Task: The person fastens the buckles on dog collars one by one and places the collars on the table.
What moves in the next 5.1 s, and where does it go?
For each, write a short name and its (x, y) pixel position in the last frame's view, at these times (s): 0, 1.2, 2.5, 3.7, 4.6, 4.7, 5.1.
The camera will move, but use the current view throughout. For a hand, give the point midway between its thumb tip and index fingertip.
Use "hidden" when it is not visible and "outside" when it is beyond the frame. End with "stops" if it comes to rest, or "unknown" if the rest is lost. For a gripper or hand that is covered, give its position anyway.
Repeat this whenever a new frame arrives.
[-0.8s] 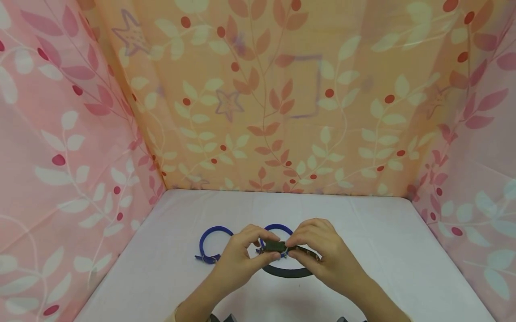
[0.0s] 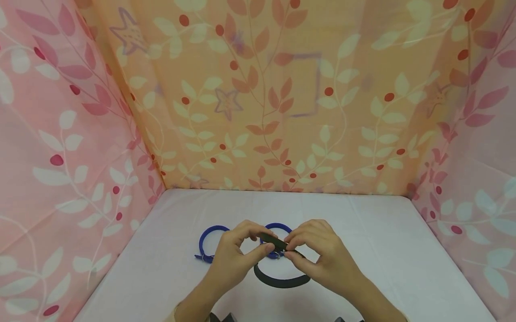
dark green dog collar: (281, 260) (283, 261) (273, 251) (271, 254) (277, 256) stops
left hand: (273, 243) (272, 239) (273, 241) (274, 244) (269, 242) (267, 241) (260, 234)
right hand: (286, 256) (282, 253) (296, 239) (288, 246) stops

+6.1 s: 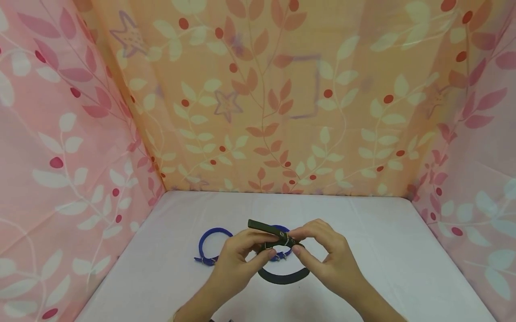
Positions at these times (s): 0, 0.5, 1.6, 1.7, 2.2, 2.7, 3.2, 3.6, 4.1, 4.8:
dark green dog collar: (281, 254) (279, 252) (279, 255) (277, 255) (277, 258) (272, 258) (268, 258) (268, 262) (268, 250) (270, 243)
left hand: (276, 248) (277, 249) (283, 254) (282, 253) (281, 248) (278, 252) (276, 250) (279, 254) (266, 241) (255, 233)
right hand: (291, 244) (292, 240) (289, 246) (288, 246) (286, 249) (289, 245) (289, 252) (285, 258) (287, 249) (290, 252)

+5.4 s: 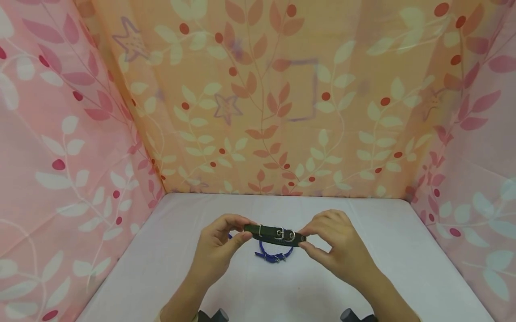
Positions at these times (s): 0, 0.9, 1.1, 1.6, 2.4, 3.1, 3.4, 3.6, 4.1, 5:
dark green dog collar: (275, 236) (283, 229) (287, 229) (287, 231) (296, 224) (318, 231) (323, 232) (327, 233) (332, 233) (337, 238)
left hand: (249, 231) (260, 230) (261, 233) (259, 235) (269, 231) (296, 235) (302, 237) (306, 237) (313, 237) (321, 239)
right hand: (299, 241) (303, 243) (304, 248) (305, 233) (315, 229) (337, 236) (342, 239) (345, 240) (347, 241) (351, 242)

